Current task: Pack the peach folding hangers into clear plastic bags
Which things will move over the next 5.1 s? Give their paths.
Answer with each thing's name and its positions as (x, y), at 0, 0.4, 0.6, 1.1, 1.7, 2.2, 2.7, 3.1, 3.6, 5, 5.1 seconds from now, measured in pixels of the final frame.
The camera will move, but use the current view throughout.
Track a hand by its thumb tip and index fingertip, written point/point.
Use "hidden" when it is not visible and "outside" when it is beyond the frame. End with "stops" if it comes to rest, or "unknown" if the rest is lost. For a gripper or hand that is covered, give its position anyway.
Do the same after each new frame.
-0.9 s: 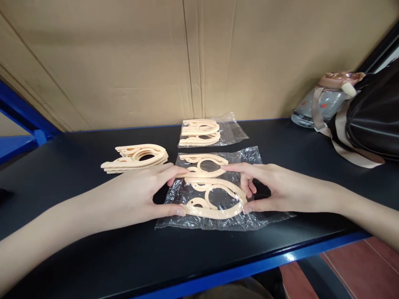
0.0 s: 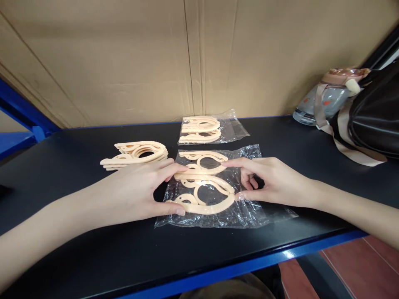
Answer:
peach folding hanger: (137, 152) (137, 152) (137, 152) (136, 150) (222, 204) (263, 157) (281, 173) (258, 171) (254, 167) (244, 170) (238, 170)
clear plastic bag: (218, 188) (219, 191) (219, 191) (219, 191) (219, 191) (219, 191) (222, 190) (222, 189) (229, 194) (233, 199) (233, 199)
left hand: (187, 206)/(189, 174) (169, 165)/(167, 144) (145, 155)/(142, 133) (138, 153)/(134, 141) (217, 213)/(213, 174) (201, 183)/(197, 155) (189, 171)/(187, 170) (183, 169)/(187, 170) (187, 175)/(195, 175) (198, 186)/(201, 181) (198, 186)/(202, 180)
right hand: (235, 198)/(218, 169) (244, 173)/(233, 152) (249, 158)/(240, 146) (246, 161)/(238, 153) (233, 237)/(218, 183) (263, 175)/(249, 135) (289, 182)/(264, 161) (266, 183)/(248, 159) (258, 180)/(245, 157) (259, 186)/(236, 154) (253, 184)/(232, 155)

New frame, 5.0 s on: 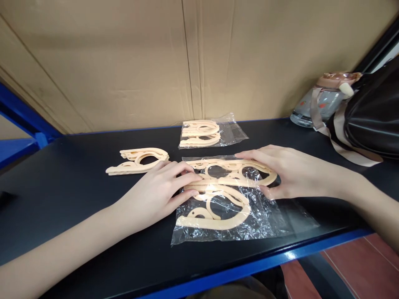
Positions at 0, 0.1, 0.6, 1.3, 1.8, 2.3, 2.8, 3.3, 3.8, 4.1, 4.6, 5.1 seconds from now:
peach folding hanger: (244, 173) (239, 173) (225, 171) (212, 169) (210, 172) (209, 174) (208, 173) (208, 173) (207, 172) (207, 174) (210, 170) (210, 170)
left hand: (199, 189)/(202, 184) (200, 189)/(203, 183) (175, 180)/(178, 178) (177, 176)/(178, 171) (173, 162)/(182, 164) (178, 167)/(181, 167) (183, 167)/(182, 168) (180, 168)/(187, 160) (194, 187)/(190, 161) (171, 159)/(172, 141) (138, 165)/(138, 143) (142, 160)/(141, 143)
right hand: (259, 188)/(236, 157) (253, 186)/(232, 158) (250, 181)/(235, 150) (237, 170)/(228, 151) (236, 172)/(227, 154) (233, 172)/(225, 157) (232, 172)/(223, 157) (232, 174)/(223, 157) (231, 174)/(223, 156) (232, 175)/(224, 153) (250, 154)/(243, 136) (252, 151)/(246, 135)

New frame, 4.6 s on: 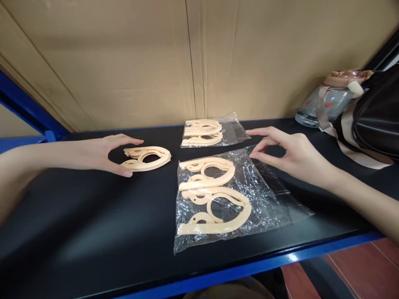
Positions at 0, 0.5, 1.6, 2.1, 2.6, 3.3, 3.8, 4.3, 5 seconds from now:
peach folding hanger: (143, 157) (147, 154) (225, 188) (287, 152) (275, 184) (259, 194) (249, 201) (229, 207) (218, 210)
left hand: (139, 163)/(140, 142) (144, 158)/(143, 141) (220, 209)/(216, 165) (196, 187)/(212, 177) (203, 244)/(217, 180) (203, 244)/(217, 178) (176, 215)/(211, 176) (175, 213)/(208, 175) (179, 221)/(213, 173)
right hand: (252, 154)/(244, 135) (253, 151)/(247, 134) (230, 209)/(215, 172) (288, 163)/(270, 136) (291, 195)/(254, 167) unknown

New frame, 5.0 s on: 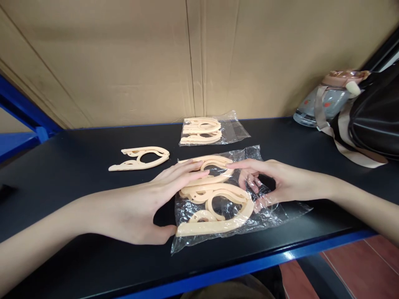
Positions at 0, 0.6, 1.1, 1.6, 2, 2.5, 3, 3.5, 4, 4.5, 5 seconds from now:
peach folding hanger: (141, 159) (141, 159) (141, 159) (139, 158) (151, 140) (222, 186) (225, 191) (274, 142) (283, 164) (269, 165) (241, 182)
left hand: (178, 220)/(214, 172) (171, 214)/(208, 167) (148, 160)/(155, 135) (139, 157)/(144, 141) (153, 148)/(152, 122) (204, 196)/(211, 147) (212, 206)/(218, 154) (196, 181)/(194, 136) (197, 183)/(197, 154) (197, 183)/(202, 162) (197, 183)/(202, 161)
right hand: (255, 213)/(224, 169) (252, 210)/(222, 171) (252, 178)/(234, 144) (251, 175)/(235, 146) (252, 169)/(238, 138) (249, 193)/(234, 152) (236, 216)/(224, 169) (272, 167)/(275, 99) (293, 177)/(267, 128) (279, 183)/(255, 132) (259, 202)/(233, 148)

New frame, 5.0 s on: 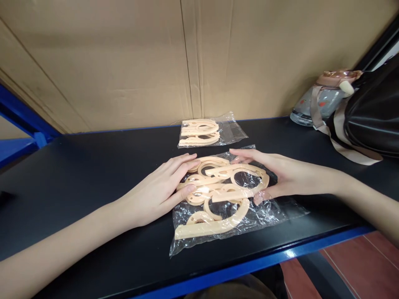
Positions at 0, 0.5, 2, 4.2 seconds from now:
peach folding hanger: (238, 183) (228, 187) (210, 189) (205, 191)
clear plastic bag: (228, 201) (228, 201) (229, 202) (210, 202)
left hand: (196, 185)/(201, 163) (196, 187)/(201, 165) (202, 203)/(213, 172) (237, 294)/(266, 260)
right hand: (257, 202)/(230, 150) (260, 191)/(235, 151) (246, 177)/(228, 148) (206, 158)/(207, 154)

